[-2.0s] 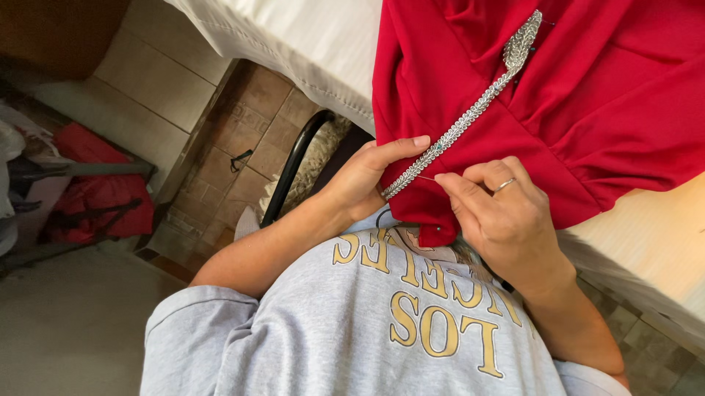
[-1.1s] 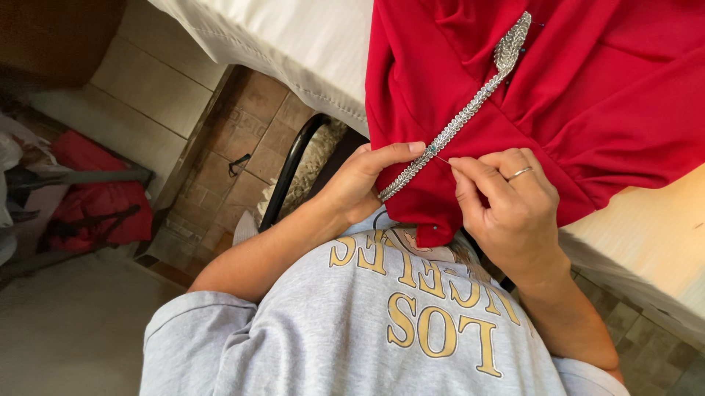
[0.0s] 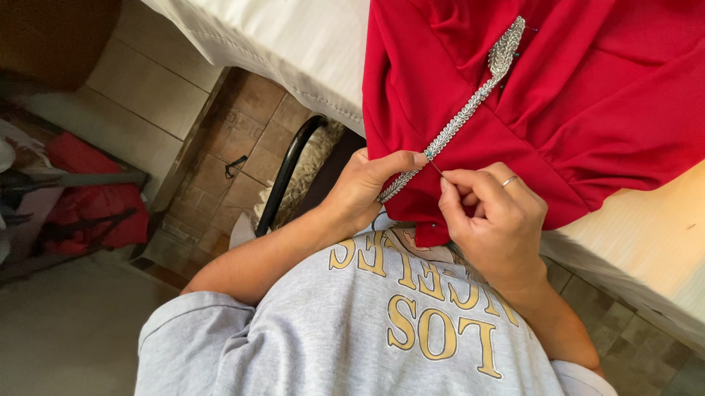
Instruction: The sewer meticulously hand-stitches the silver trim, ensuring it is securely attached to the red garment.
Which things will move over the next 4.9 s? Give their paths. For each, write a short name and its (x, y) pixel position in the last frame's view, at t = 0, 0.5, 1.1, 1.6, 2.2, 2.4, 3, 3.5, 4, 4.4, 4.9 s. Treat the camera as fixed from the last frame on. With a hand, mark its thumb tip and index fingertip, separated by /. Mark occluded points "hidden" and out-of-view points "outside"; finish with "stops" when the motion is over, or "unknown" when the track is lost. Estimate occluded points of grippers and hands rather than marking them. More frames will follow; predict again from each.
red garment with silver trim: (509, 108) (510, 107) (513, 104) (514, 103) (517, 100) (518, 82) (513, 100) stops
sewing needle with red thread: (436, 168) (433, 169) (430, 170) (427, 169) (428, 158) (427, 162) (426, 153) (430, 172) stops
left hand: (431, 162)/(423, 153) (423, 159)/(418, 156) (427, 159)/(418, 159) (426, 158)/(419, 157) (422, 166)/(420, 149) (423, 165)/(412, 159) (421, 161)/(407, 162) (423, 161)/(416, 156) stops
right hand: (449, 177)/(450, 177) (440, 179)/(445, 179) (432, 177)/(441, 176) (428, 180)/(432, 169) (439, 160)/(439, 145) (426, 144)/(430, 142) (432, 171)/(441, 174) (433, 190)/(444, 190) (435, 187)/(442, 190) (438, 180)/(442, 177) (435, 187)/(439, 187)

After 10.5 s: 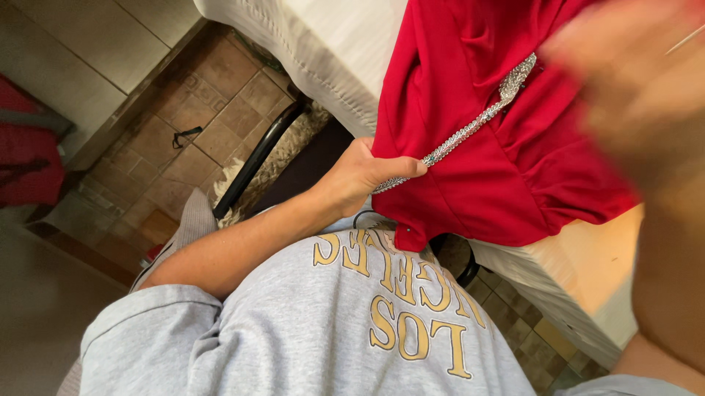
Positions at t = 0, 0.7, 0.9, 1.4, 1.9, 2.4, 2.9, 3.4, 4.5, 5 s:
red garment with silver trim: (507, 121) (524, 104) (524, 103) (526, 99) (526, 103) (529, 104) (528, 110) (535, 122) (529, 124) (529, 125)
sewing needle with red thread: (685, 41) (447, 146) (446, 145) (442, 148) (440, 149) (441, 151) (440, 153) (429, 186) hidden hidden
right hand: (593, 61)/(573, 5) (460, 142)/(448, 145) (460, 139)/(446, 141) (456, 136)/(446, 140) (452, 139)/(442, 141) (446, 144)/(444, 146) (450, 151)/(442, 152) (442, 178)/(433, 171) unknown

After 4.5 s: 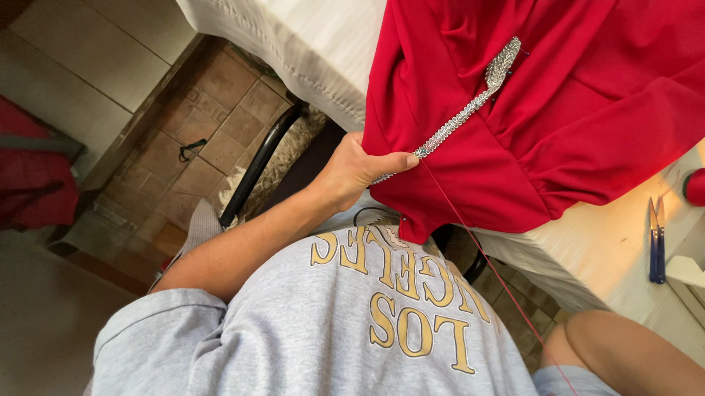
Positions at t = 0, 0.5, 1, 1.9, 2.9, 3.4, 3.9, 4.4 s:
left hand: (421, 163)/(410, 151) (424, 161)/(412, 149) (425, 173)/(416, 155) (411, 166)/(404, 160) stops

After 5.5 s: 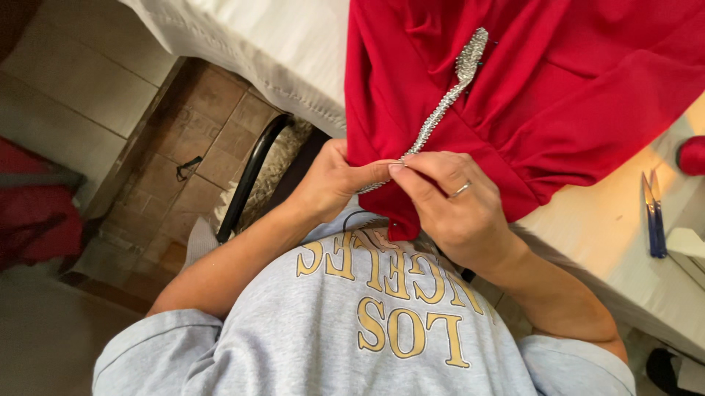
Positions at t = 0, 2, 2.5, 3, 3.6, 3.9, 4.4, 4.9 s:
red garment with silver trim: (496, 103) (462, 102) stops
left hand: (402, 169)/(396, 161) (395, 155)/(388, 149) (380, 167)/(376, 163) stops
right hand: (402, 169)/(396, 167) (634, 152)/(600, 136) (409, 142)/(398, 146) stops

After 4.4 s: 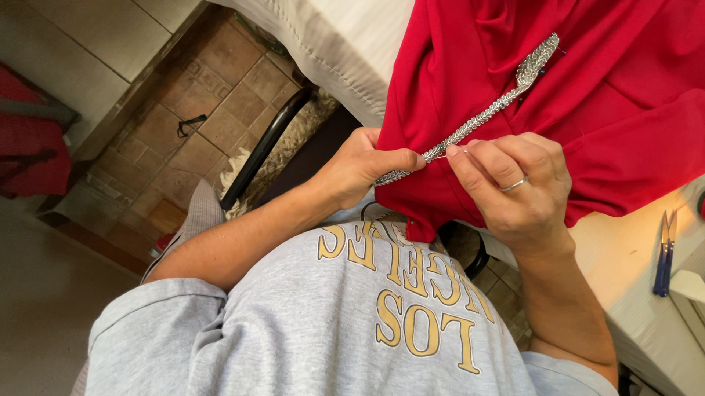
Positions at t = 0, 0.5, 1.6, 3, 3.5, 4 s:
left hand: (423, 163)/(416, 161) (424, 163)/(415, 161) (437, 167)/(436, 154) (424, 159)/(424, 153) (449, 157)/(435, 155) (432, 150)/(434, 152)
right hand: (464, 145)/(451, 146) (464, 144)/(452, 146) (459, 152)/(452, 161) unknown

